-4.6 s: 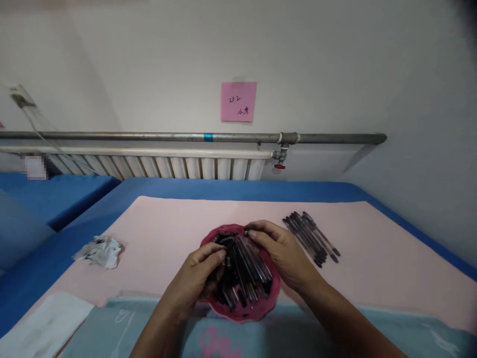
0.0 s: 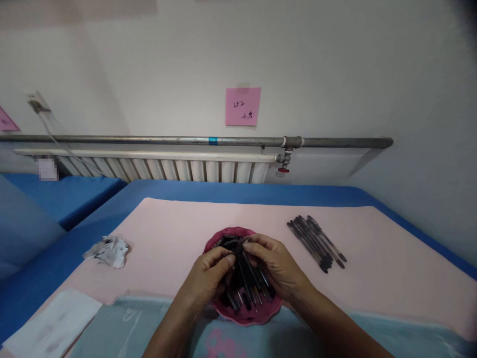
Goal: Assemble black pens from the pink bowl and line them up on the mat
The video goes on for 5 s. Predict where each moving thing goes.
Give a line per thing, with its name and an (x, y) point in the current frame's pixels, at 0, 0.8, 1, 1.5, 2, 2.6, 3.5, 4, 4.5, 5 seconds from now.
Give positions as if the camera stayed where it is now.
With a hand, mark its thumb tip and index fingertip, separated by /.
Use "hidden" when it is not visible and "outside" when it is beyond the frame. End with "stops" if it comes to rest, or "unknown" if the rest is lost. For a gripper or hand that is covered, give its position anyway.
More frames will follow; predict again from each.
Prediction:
black pen: (229, 263) (212, 250) (203, 246) (200, 244) (201, 247) (212, 265) (227, 261) (240, 243) (300, 243) (305, 251)
black pen cap: hidden hidden hidden hidden hidden (243, 237) (248, 244) (253, 230) (288, 231) (288, 231)
left hand: (236, 253)/(236, 259) (217, 248)/(220, 240) (208, 242)/(210, 232) (202, 234)/(203, 233) (205, 235)/(206, 234) (222, 254)/(226, 253) (232, 262)/(234, 254) (235, 257)/(235, 241) (216, 239)/(213, 234) (219, 244)/(219, 244)
right hand: (243, 243)/(244, 244) (249, 236)/(249, 239) (248, 236)/(249, 240) (251, 237)/(248, 240) (231, 277)/(217, 277) (248, 239)/(238, 232) (245, 246)/(243, 227) (245, 241)/(241, 239) (300, 239)/(294, 240) (255, 261)/(252, 266)

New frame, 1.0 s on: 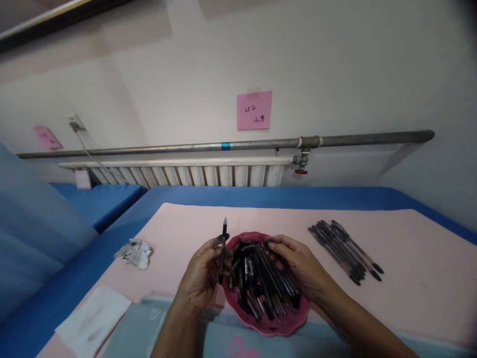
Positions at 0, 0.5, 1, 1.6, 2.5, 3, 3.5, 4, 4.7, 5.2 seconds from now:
black pen: (223, 252) (219, 250) (220, 252) (232, 271) (247, 268) (259, 250) (326, 251) (332, 260) stops
black pen cap: hidden hidden hidden (262, 243) (268, 251) (273, 237) (311, 238) stops
left hand: (227, 247)/(228, 238) (220, 239)/(221, 239) (224, 241)/(224, 240) (242, 260)/(245, 260) (252, 269)/(253, 261) (254, 263)/(254, 248) (234, 245)/(231, 240) (238, 250)/(238, 250) (240, 253)/(242, 253) (240, 253)/(241, 256)
right hand: (267, 243)/(268, 247) (270, 244)/(267, 247) (251, 285)/(237, 283) (267, 245)/(256, 238) (265, 253)/(262, 233) (264, 248)/(260, 246) (325, 247)/(318, 248) (276, 269)/(273, 274) (269, 286)/(260, 274) (273, 273)/(262, 272)

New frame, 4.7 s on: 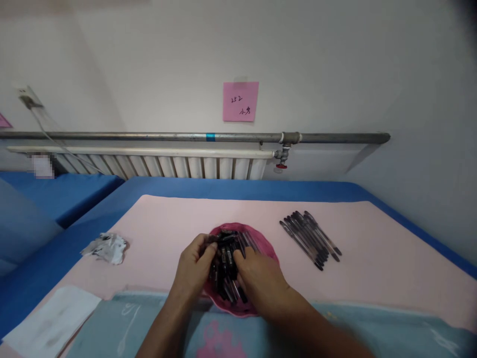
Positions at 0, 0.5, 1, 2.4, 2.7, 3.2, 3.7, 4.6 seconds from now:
thin ink refill: hidden hidden (213, 238) (193, 230) (194, 230) (216, 240) (193, 238) (191, 233)
clear pen barrel: hidden hidden hidden (233, 255) (232, 254) (252, 230) (248, 237) (242, 240)
left hand: (219, 242)/(221, 242) (219, 243)/(220, 245) (217, 236)/(218, 241) (195, 227)/(190, 223) (195, 227)/(190, 222) (217, 244)/(219, 240) (205, 240)/(207, 235) (201, 232)/(203, 230)
right hand: (246, 272)/(237, 261) (249, 259)/(239, 259) (256, 235)/(254, 239) (246, 260)/(229, 256) (248, 261)/(230, 256) (254, 231)/(243, 229) (249, 238)/(238, 235) (247, 241)/(237, 238)

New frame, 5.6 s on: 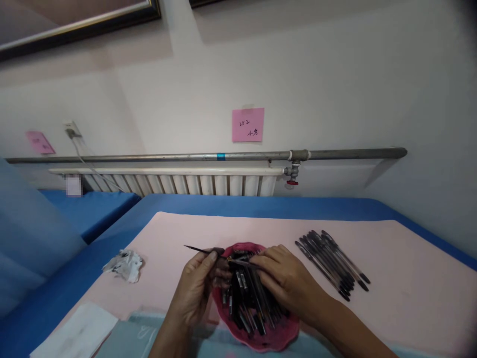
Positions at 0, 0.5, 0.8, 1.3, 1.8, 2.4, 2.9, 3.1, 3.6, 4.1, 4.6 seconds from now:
clear pen barrel: (248, 265) (242, 266) (239, 263) (216, 256) (208, 253) (210, 254) (211, 255) (211, 255) (212, 255) stops
left hand: (222, 252)/(223, 252) (246, 273)/(249, 262) (239, 263)/(243, 256) (217, 256)/(215, 244) (210, 252)/(207, 242) (212, 253)/(210, 244) (212, 254)/(210, 244) (213, 253)/(211, 244) (213, 254)/(211, 245) (214, 254)/(212, 246) (218, 258)/(214, 247)
right hand: (259, 266)/(249, 266) (252, 274)/(246, 274) (254, 269)/(248, 269) (270, 303)/(262, 317) (254, 304)/(245, 311) (241, 315)/(234, 310) (237, 313)/(229, 310) (240, 309)/(232, 305) (259, 290)/(252, 296) (249, 296)/(246, 298) (245, 296)/(244, 300)

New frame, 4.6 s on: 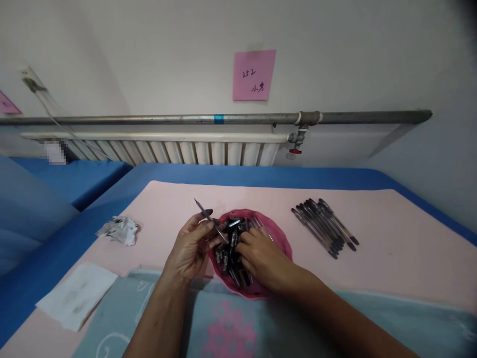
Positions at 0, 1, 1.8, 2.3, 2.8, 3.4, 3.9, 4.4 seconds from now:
clear pen barrel: (212, 221) (214, 220) (214, 222) (216, 222) (217, 223) (219, 226) (213, 221) (198, 226)
left hand: (215, 222)/(210, 212) (223, 220)/(212, 219) (224, 219)/(214, 220) (225, 221)/(215, 219) (226, 221)/(216, 221) (228, 222)/(220, 223) (223, 220)/(218, 216) (206, 214)/(205, 214)
right hand: (241, 255)/(240, 258) (243, 238)/(239, 241) (243, 239)/(240, 242) (241, 239)/(239, 246) (240, 243)/(242, 247) (241, 244)/(242, 250) (246, 235)/(242, 241) (244, 248)/(233, 248)

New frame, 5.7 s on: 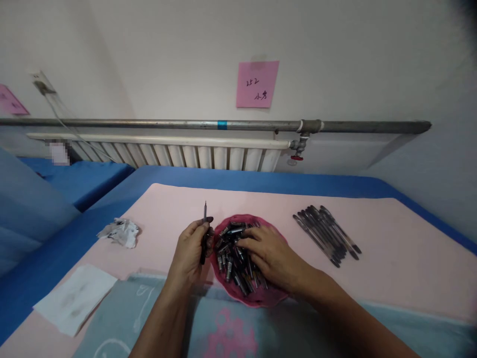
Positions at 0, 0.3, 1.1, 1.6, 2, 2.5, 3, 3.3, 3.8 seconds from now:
clear pen barrel: (204, 232) (205, 233) (227, 240) (235, 243) (236, 244) (237, 245) (236, 247) (239, 243) (239, 243)
black pen cap: hidden hidden (261, 214) (260, 220) (260, 219) (252, 229) (250, 232) stops
left hand: (214, 222)/(213, 222) (215, 223)/(214, 220) (235, 234)/(235, 244) (239, 241)/(243, 252) (240, 242)/(242, 253) (241, 243)/(246, 251) (243, 245)/(245, 240) (245, 241)/(248, 234) (247, 242)/(248, 229)
right hand: (251, 251)/(236, 247) (255, 240)/(241, 233) (264, 215)/(257, 213) (265, 217)/(258, 217) (267, 217)/(259, 217) (259, 226)/(251, 220) (255, 230)/(252, 219) (252, 231)/(249, 223) (248, 229)/(248, 235)

